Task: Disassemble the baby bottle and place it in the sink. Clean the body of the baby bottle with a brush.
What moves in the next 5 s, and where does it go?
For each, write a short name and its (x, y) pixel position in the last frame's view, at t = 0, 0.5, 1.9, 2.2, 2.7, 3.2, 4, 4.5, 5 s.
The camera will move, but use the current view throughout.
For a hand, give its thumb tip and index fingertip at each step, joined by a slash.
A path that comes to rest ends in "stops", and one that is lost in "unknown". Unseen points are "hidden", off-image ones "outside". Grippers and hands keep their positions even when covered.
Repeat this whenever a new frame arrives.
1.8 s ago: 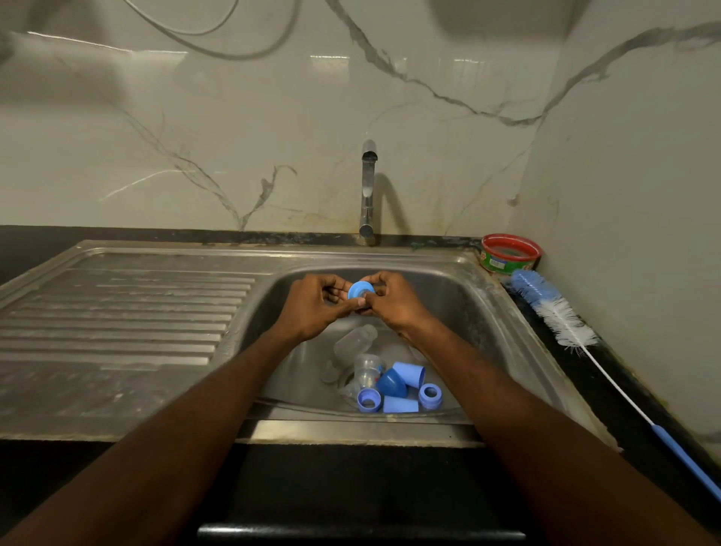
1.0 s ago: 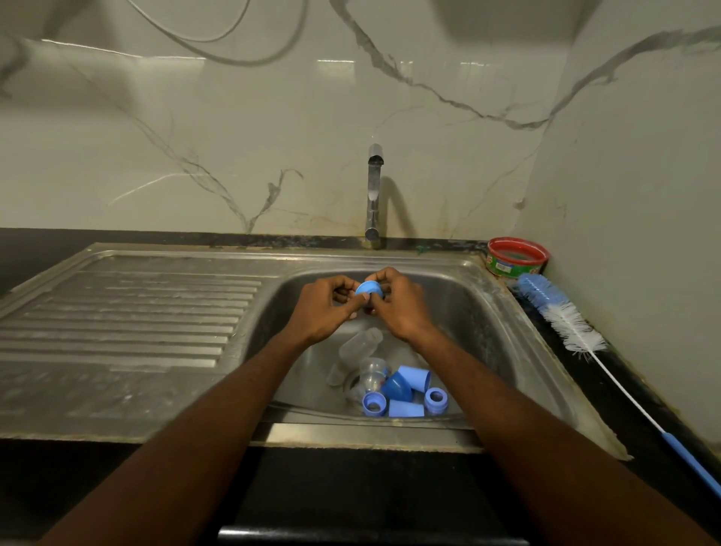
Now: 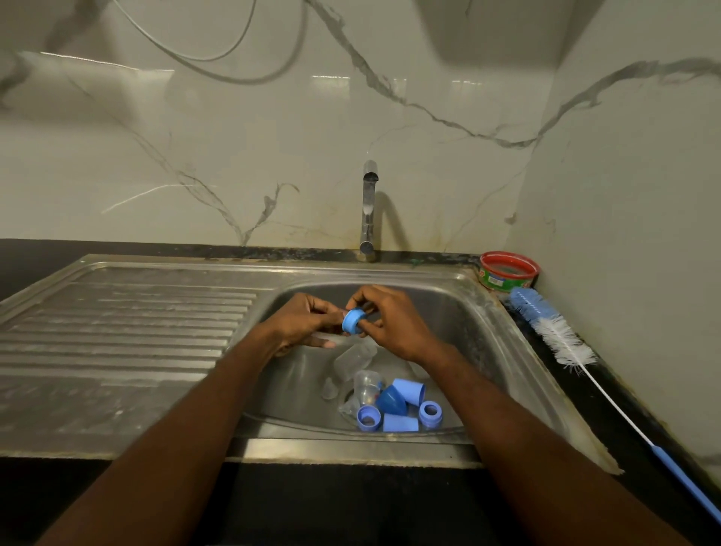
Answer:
blue bottle collar ring: (354, 322) (357, 318) (356, 410) stops
clear bottle nipple: (339, 321) (334, 300) hidden hidden hidden (330, 410) stops
blue and white bottle brush: (562, 340) (562, 340) (562, 340) (562, 340) (562, 340) (562, 340) (562, 340) (565, 341) (520, 311)
chrome tap lever: (366, 252) (366, 252) (366, 252) (366, 252) (366, 252) (362, 248) (352, 247) stops
left hand: (347, 316)/(350, 319) (333, 300)/(335, 303) (349, 368)/(348, 353) (356, 341)/(343, 343) (360, 312)/(359, 285) (351, 260)/(371, 225) (346, 347)/(339, 341) (355, 349)/(351, 346) (349, 349)/(344, 347)
right hand: (358, 324)/(353, 308) (366, 318)/(357, 305) (372, 344)/(376, 348) (374, 347)/(378, 351) (375, 339)/(380, 349) (372, 340)/(381, 344) (412, 322)/(408, 326) (559, 332)/(570, 328) (518, 314)/(523, 298)

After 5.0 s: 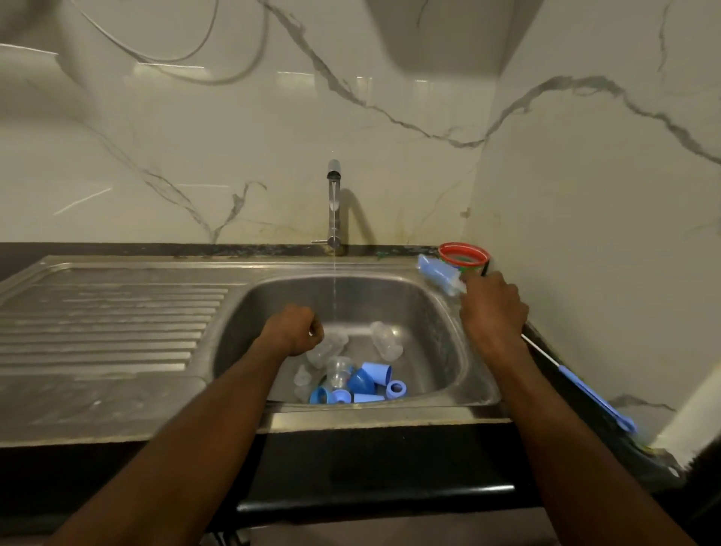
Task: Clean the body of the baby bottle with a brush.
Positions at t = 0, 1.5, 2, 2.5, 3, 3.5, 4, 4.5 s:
clear baby bottle body: (328, 347) (356, 270) (326, 257) (336, 261) (331, 274) (334, 278) (333, 273) (353, 286)
blue and white bottle brush: (469, 293) (416, 283) (414, 283) (418, 273) (387, 263) (371, 270) (379, 268) (378, 267)
left hand: (320, 336)/(315, 335) (366, 279)/(345, 244) (315, 245)/(332, 250) (349, 265)/(331, 246) (341, 278)/(327, 263) (344, 280)/(334, 264) (344, 274)/(334, 261) (362, 290)/(356, 269)
right hand: (467, 295)/(471, 282) (415, 280)/(428, 275) (413, 281)/(425, 274) (418, 276)/(429, 271) (395, 267)/(396, 257) (383, 272)/(383, 266) (391, 272)/(393, 264) (387, 271)/(389, 258)

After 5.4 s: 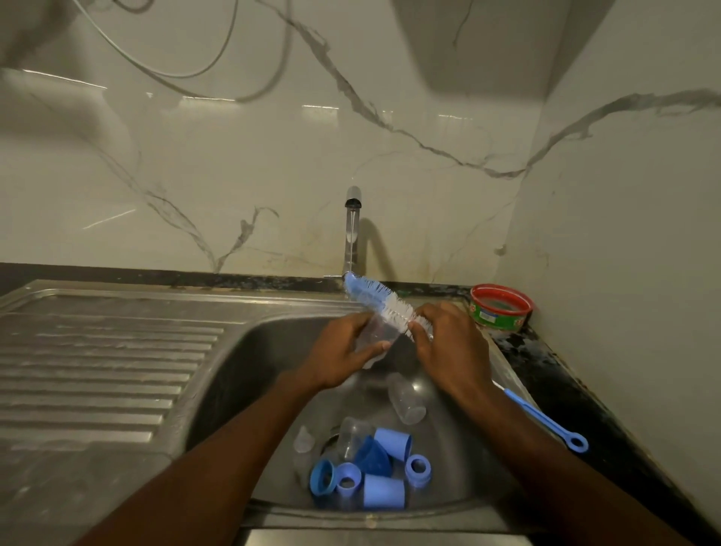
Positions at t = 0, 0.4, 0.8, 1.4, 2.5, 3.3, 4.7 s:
clear baby bottle body: (379, 337) (353, 318) (361, 312) (370, 319) (352, 313) (351, 312) (348, 317)
blue and white bottle brush: (401, 314) (398, 312) (404, 306) (403, 299) (397, 293) (392, 304) (388, 307)
left hand: (388, 340)/(381, 319) (365, 316)/(357, 300) (374, 320)/(362, 297) (380, 324)/(374, 299) (352, 303)/(350, 290) (354, 308)/(353, 299) (355, 316)/(343, 303)
right hand: (413, 319)/(415, 306) (409, 324)/(411, 308) (417, 315)/(419, 301) (419, 308)/(423, 295) (412, 305)/(416, 289) (407, 312)/(407, 300) (400, 316)/(403, 302)

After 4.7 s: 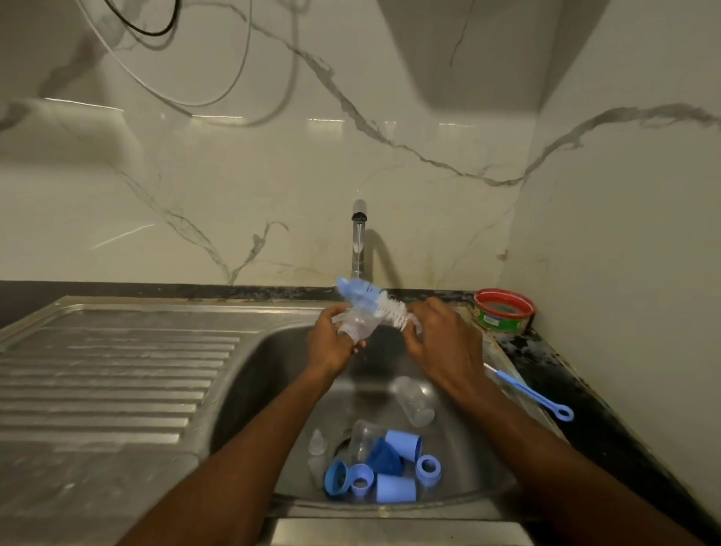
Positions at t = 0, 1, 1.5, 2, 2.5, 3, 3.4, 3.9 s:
blue and white bottle brush: (394, 313) (392, 320) (398, 325) (383, 332) (388, 328) (410, 316) (407, 319) (413, 322)
left hand: (363, 322)/(352, 310) (354, 317)/(352, 319) (354, 324)/(350, 310) (350, 319)/(356, 323) (347, 322)/(346, 317) (361, 331)/(359, 324) (360, 326)/(354, 313) (360, 330)/(362, 315)
right hand: (406, 321)/(408, 308) (405, 328)/(405, 309) (407, 331)/(408, 311) (396, 335)/(394, 318) (402, 335)/(401, 316) (417, 323)/(420, 313) (414, 326)/(416, 312) (418, 331)/(421, 316)

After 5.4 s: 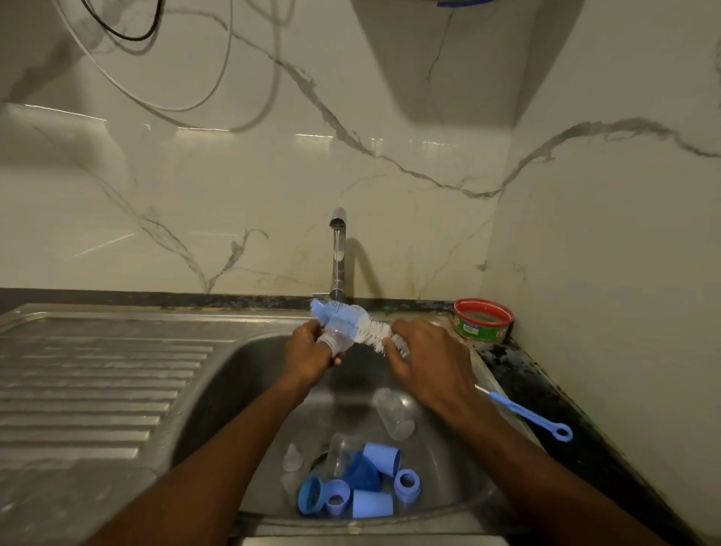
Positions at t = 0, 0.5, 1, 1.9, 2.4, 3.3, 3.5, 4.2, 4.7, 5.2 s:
clear baby bottle body: (341, 331) (343, 329) (341, 332) (337, 340) (340, 327) (342, 324) (340, 331) (357, 327) (334, 337) (338, 343)
blue and white bottle brush: (375, 333) (387, 318) (388, 321) (375, 335) (362, 343) (373, 336) (383, 325) (399, 327) (402, 317) (368, 327)
left hand: (340, 333)/(338, 322) (346, 334)/(338, 316) (343, 332)/(337, 319) (340, 337)/(334, 323) (329, 334)/(321, 326) (336, 331)/(335, 325) (339, 326)/(339, 324) (344, 322)/(354, 319) (343, 322)/(336, 323) (353, 334)/(345, 329)
right hand: (387, 337)/(391, 326) (397, 325)/(403, 311) (396, 328)/(401, 319) (383, 343)/(386, 333) (374, 350)/(376, 341) (382, 342)/(388, 339) (392, 331)/(399, 325) (406, 336)/(412, 326) (412, 326)/(420, 314) (384, 340)/(384, 325)

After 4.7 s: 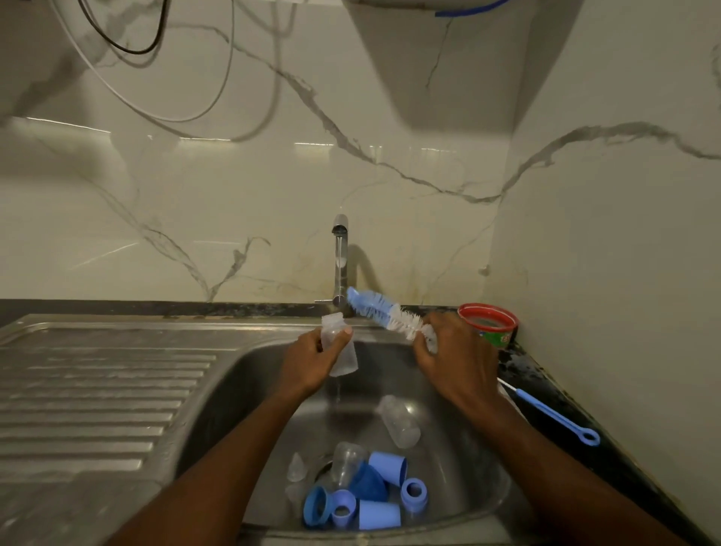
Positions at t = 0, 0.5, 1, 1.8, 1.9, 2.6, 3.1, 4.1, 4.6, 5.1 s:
clear baby bottle body: (338, 344) (343, 350) (363, 354) (333, 346) (344, 347) (357, 342) (355, 346) (338, 346) (342, 349) (357, 352)
blue and white bottle brush: (407, 323) (373, 334) (367, 335) (382, 337) (378, 334) (368, 326) (374, 334) (373, 346) (371, 342) (368, 334)
left hand: (347, 329)/(340, 330) (357, 341)/(349, 335) (381, 365)/(368, 343) (347, 340)/(328, 333) (359, 347)/(340, 335) (368, 351)/(353, 330) (368, 359)/(350, 332) (362, 363)/(329, 328) (356, 369)/(331, 328) (369, 363)/(357, 337)
right hand: (417, 332)/(425, 320) (388, 347)/(388, 332) (384, 347)/(383, 330) (398, 345)/(397, 333) (393, 343)/(392, 331) (380, 332)/(381, 319) (381, 346)/(383, 327) (382, 358)/(384, 337) (380, 355)/(382, 332) (376, 345)/(382, 326)

